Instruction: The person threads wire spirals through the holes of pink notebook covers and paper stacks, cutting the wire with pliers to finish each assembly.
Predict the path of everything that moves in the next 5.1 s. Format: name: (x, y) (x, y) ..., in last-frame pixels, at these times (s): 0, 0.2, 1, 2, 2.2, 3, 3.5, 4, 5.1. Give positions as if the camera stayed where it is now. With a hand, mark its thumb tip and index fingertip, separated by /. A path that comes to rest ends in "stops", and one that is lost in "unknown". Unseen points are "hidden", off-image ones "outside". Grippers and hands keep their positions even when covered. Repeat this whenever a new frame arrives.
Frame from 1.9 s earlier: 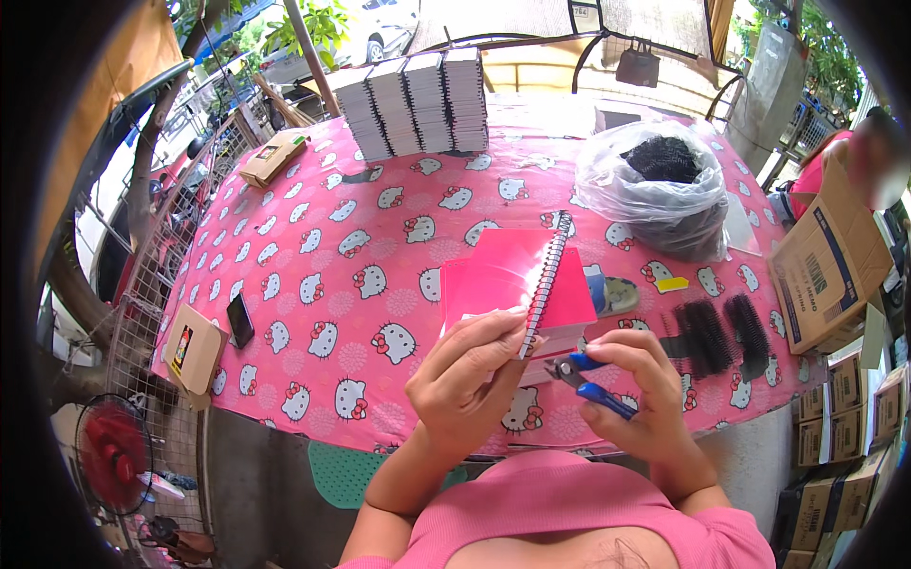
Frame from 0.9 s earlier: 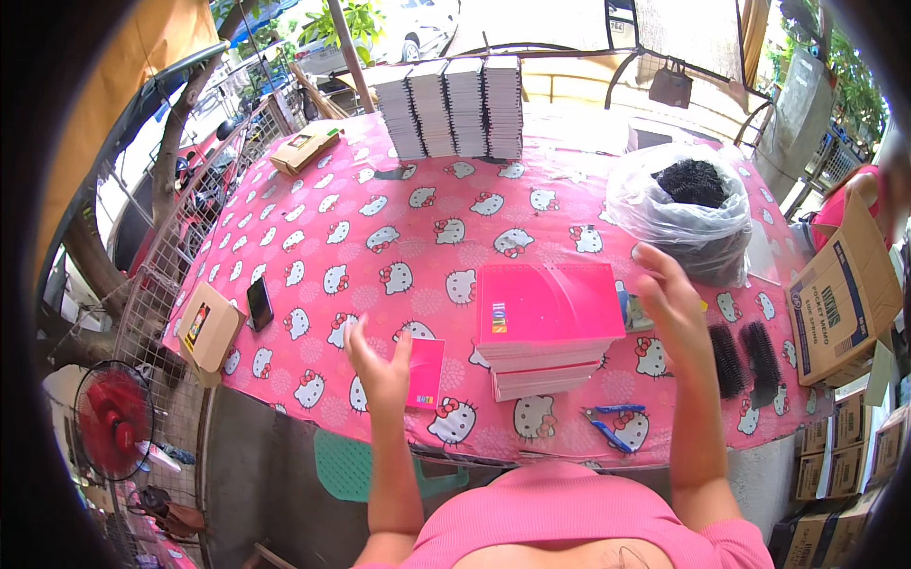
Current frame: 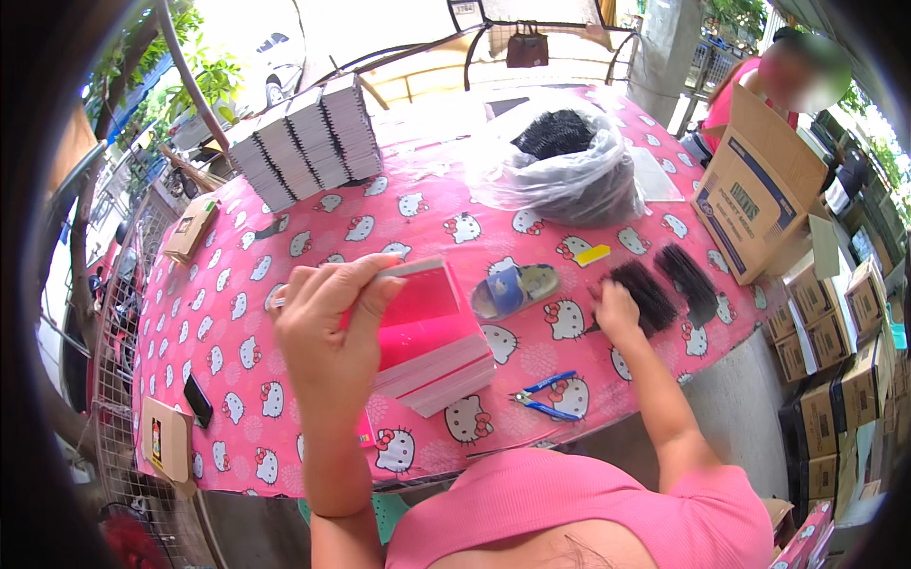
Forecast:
blue-handled cutting pliers: (542, 397) (542, 397) (542, 397) (542, 397) (542, 397) (542, 397) (542, 397) (542, 397) (465, 397)
blue and gray slipper: (515, 290) (515, 290) (515, 290) (515, 290) (515, 290) (509, 187) (455, 165) (421, 207) (516, 316)
pink notebook: (399, 292) (381, 307) (382, 303) (387, 307) (376, 311) (384, 310) (389, 303) (399, 313) (392, 315)
black wire spiral: hidden (611, 288) (502, 249) (479, 260) (468, 267) (511, 255) (444, 241) (417, 270) (434, 315)
left hand: (396, 280)/(380, 260) (408, 293)/(394, 270) (409, 283)/(390, 262) (432, 290)/(405, 264) (417, 299)/(391, 279) (415, 287)/(373, 261) (375, 280)/(331, 252) (348, 315)/(321, 284) (447, 364)/(426, 363)
right hand: (592, 302)/(602, 289) (600, 301)/(602, 289) (484, 266)/(468, 250) (444, 272)/(459, 258) (453, 249)/(450, 240) (497, 217)/(481, 190) (464, 222)/(413, 183) (439, 241)/(394, 209) (494, 404)/(490, 352)

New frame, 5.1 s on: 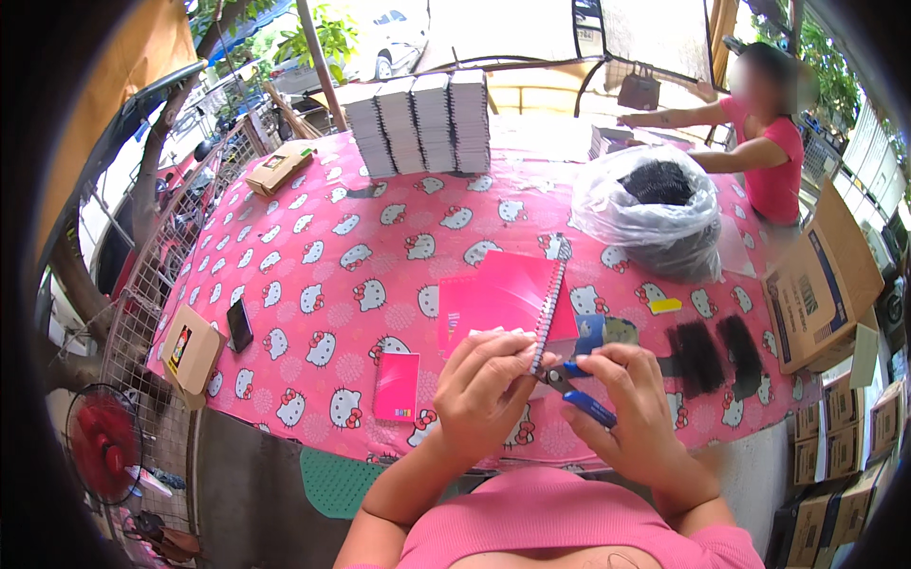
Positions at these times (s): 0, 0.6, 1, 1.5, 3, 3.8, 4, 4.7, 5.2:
blue-handled cutting pliers: (575, 388) (560, 428) (569, 422) stops
blue and gray slipper: (604, 334) (604, 334) (604, 334) (604, 334) (604, 334) (604, 334) (604, 334) (600, 332) (642, 212)
pink notebook: (512, 302) (359, 352) (390, 373) stops
pink notebook: (455, 310) (455, 310) (455, 310) (455, 310) (532, 301) (533, 303) (533, 303) (531, 307) (546, 299)
black wire spiral: (549, 313) (347, 354) (385, 364) hidden hidden hidden hidden hidden hidden
black wire spiral: hidden hidden hidden hidden (619, 286) (588, 283) (589, 283) (639, 287) (601, 276)
left hand: (544, 361)/(532, 353) (309, 334)/(297, 312) (344, 321)/(350, 309) (431, 367)/(421, 335) (545, 288)/(522, 266) (549, 291)/(523, 277) (547, 293)/(525, 278) (538, 295)/(520, 271) (558, 290)/(531, 249)
right hand: (570, 410)/(586, 361) (572, 426)/(577, 402) (693, 331)/(706, 320) (697, 347)/(706, 346) (613, 291)/(596, 267) (581, 283)/(591, 267) (574, 290)/(585, 273) (599, 347)/(609, 321) (626, 253)/(616, 215)

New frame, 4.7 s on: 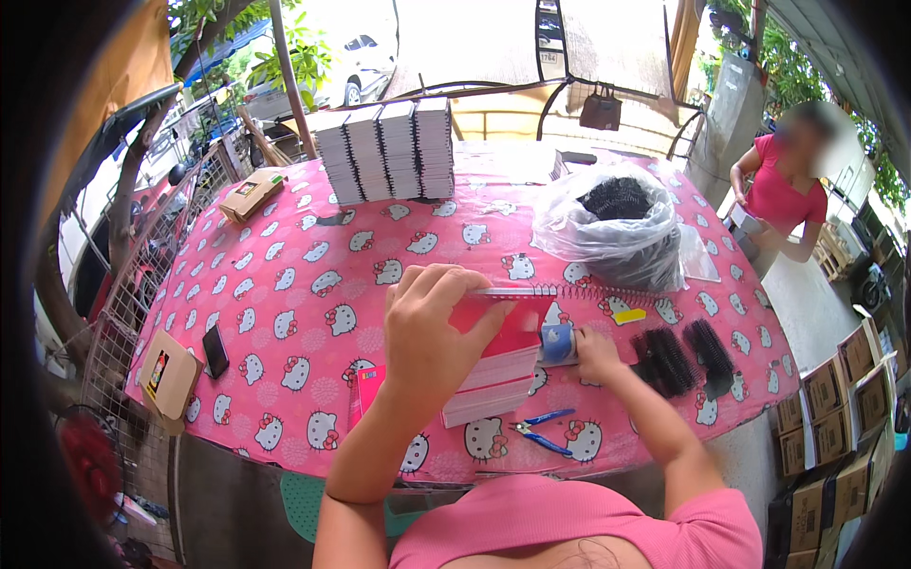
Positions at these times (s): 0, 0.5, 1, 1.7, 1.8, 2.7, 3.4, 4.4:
blue-handled cutting pliers: (541, 430) (541, 430) (541, 430) (541, 430) (541, 430) (536, 392) (545, 433) (545, 433)
blue and gray slipper: (565, 344) (592, 223) (564, 222) (572, 266) (573, 332) (574, 344) stops
pink notebook: (491, 313) (504, 306) (496, 316) (498, 310) (471, 304) (474, 316) (369, 392) (369, 392)
pink notebook: hidden hidden hidden hidden hidden (426, 321) (426, 321) (487, 319)
black wire spiral: (595, 294) (559, 287) (518, 291) (517, 282) (514, 270) (513, 314) (398, 395) hidden
left hand: (498, 304)/(480, 282) (517, 299)/(489, 263) (442, 301)/(425, 269) (452, 303)/(438, 274) (459, 302)/(441, 282) (491, 367)/(489, 357) (355, 417)/(331, 418) (483, 301)/(484, 276)
right hand: (566, 360)/(575, 335) (582, 264)/(571, 230) (547, 260)/(522, 224) (582, 287)/(584, 265) (587, 348)/(587, 322) (535, 415)/(544, 366) (547, 398)/(554, 376) (498, 321)/(523, 284)

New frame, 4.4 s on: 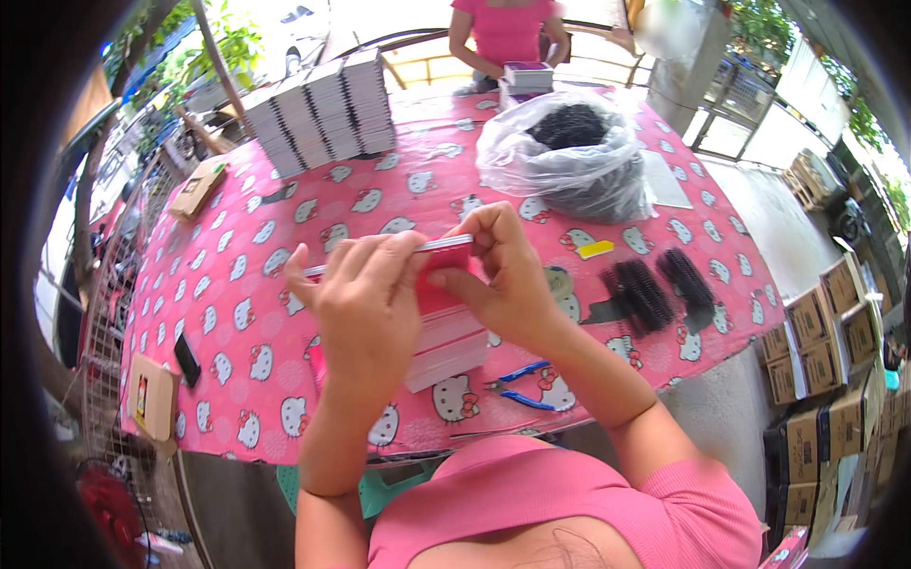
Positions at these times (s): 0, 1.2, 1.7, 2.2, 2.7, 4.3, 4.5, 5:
blue and gray slipper: (558, 283) (558, 283) (558, 283) (558, 283) (558, 283) (478, 160) (444, 189) (534, 288)
pink notebook: (420, 277) (415, 271) (416, 275) (409, 279) (407, 284) (421, 280) (408, 285) (359, 264)
black wire spiral: hidden (569, 211) (518, 238) (501, 242) (514, 240) (470, 243) (441, 254) (393, 218)
left hand: (410, 258)/(407, 230) (444, 244)/(426, 236) (441, 253)/(423, 237) (439, 259)/(428, 240) (433, 271)/(412, 246) (368, 272)/(348, 240) (363, 272)/(349, 242) (417, 307)/(400, 297)
right hand: (440, 276)/(461, 231) (574, 221)/(572, 206) (490, 253)/(479, 237) (469, 251)/(475, 228) (525, 200)/(523, 181) (459, 200)/(426, 158) (464, 213)/(438, 176) (532, 330)/(539, 293)

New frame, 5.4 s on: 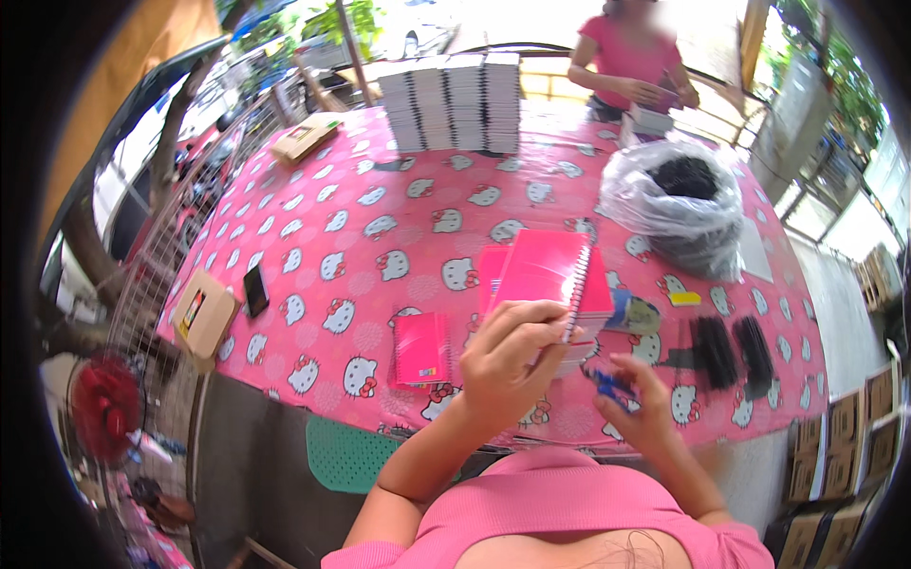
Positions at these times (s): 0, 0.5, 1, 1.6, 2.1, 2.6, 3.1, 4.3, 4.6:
blue-handled cutting pliers: (609, 385) (576, 378) (602, 407) stops
blue and gray slipper: (632, 313) (632, 313) (632, 313) (632, 313) (632, 313) (632, 313) (632, 313) (619, 308) (625, 234)
pink notebook: (541, 277) (544, 278) (389, 345) (428, 338) stops
pink notebook: (492, 276) (492, 276) (492, 276) (571, 263) (578, 268) (581, 272) (587, 278) (585, 292) (577, 292)
black wire spiral: (578, 289) (574, 287) (406, 343) hidden hidden hidden hidden hidden hidden
black wire spiral: hidden hidden hidden hidden hidden (682, 303) (657, 266) (655, 279) (658, 279)
left hand: (573, 330)/(562, 321) (533, 318)/(527, 316) (399, 288)/(399, 276) (456, 248)/(422, 203) (574, 261)/(565, 229) (588, 257)/(573, 235) (593, 265)/(576, 248) (565, 272)/(552, 243) (571, 271)/(556, 247)
right hand: (595, 400)/(611, 360) (591, 390)/(574, 374) (615, 285)/(617, 276) (602, 257)/(618, 236) (568, 288)/(596, 251) (675, 309)/(679, 296) (638, 272)/(633, 251) (624, 314)/(635, 288) (639, 271)/(648, 243)

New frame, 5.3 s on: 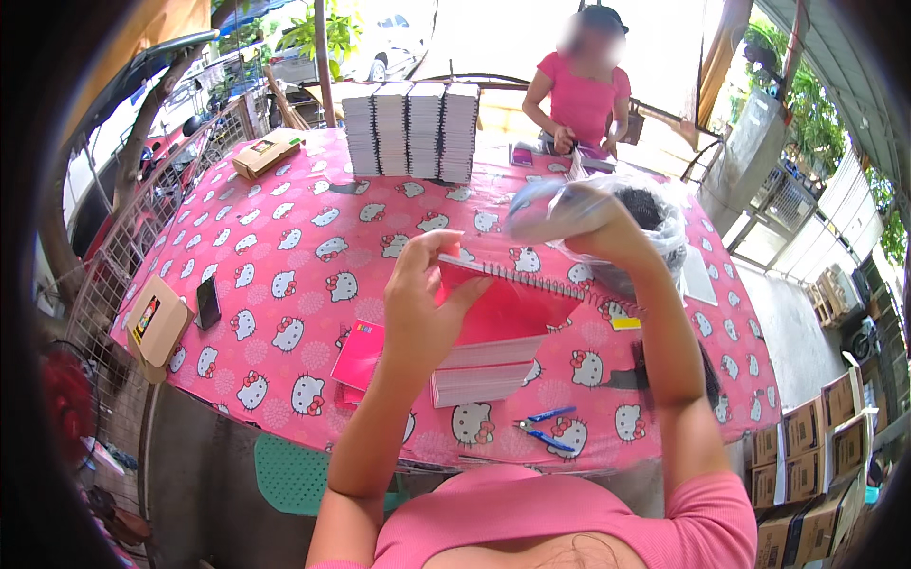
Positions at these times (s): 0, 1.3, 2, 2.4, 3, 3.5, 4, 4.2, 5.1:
blue-handled cutting pliers: (544, 428) (553, 383) (511, 422) (521, 422) stops
blue and gray slipper: (559, 212) (570, 343) stops
pink notebook: (505, 303) (482, 289) (358, 323) (373, 348) stops
pink notebook: (482, 317) (482, 317) (482, 317) (482, 317) (501, 292) (497, 306) (501, 299) stops
black wire spiral: (555, 286) (513, 291) (380, 340) (394, 352) stops
black wire spiral: hidden hidden hidden hidden (651, 339) (593, 279) (584, 279) (579, 279) (564, 274)
left hand: (485, 277)/(463, 242) (502, 337)/(496, 327) (319, 332)/(315, 348) (352, 285)/(342, 278) (517, 274)/(513, 257) (528, 285)/(524, 274) (529, 283)/(523, 274) (527, 281)/(519, 269) (522, 283)/(516, 256)
right hand: (564, 252)/(543, 204) (545, 408)/(560, 365) (511, 442)/(518, 409) (636, 356)/(664, 351) (646, 332)/(652, 326) (569, 284)/(571, 259) (559, 288)/(558, 271) (556, 291)/(557, 269) (551, 281)/(559, 262)

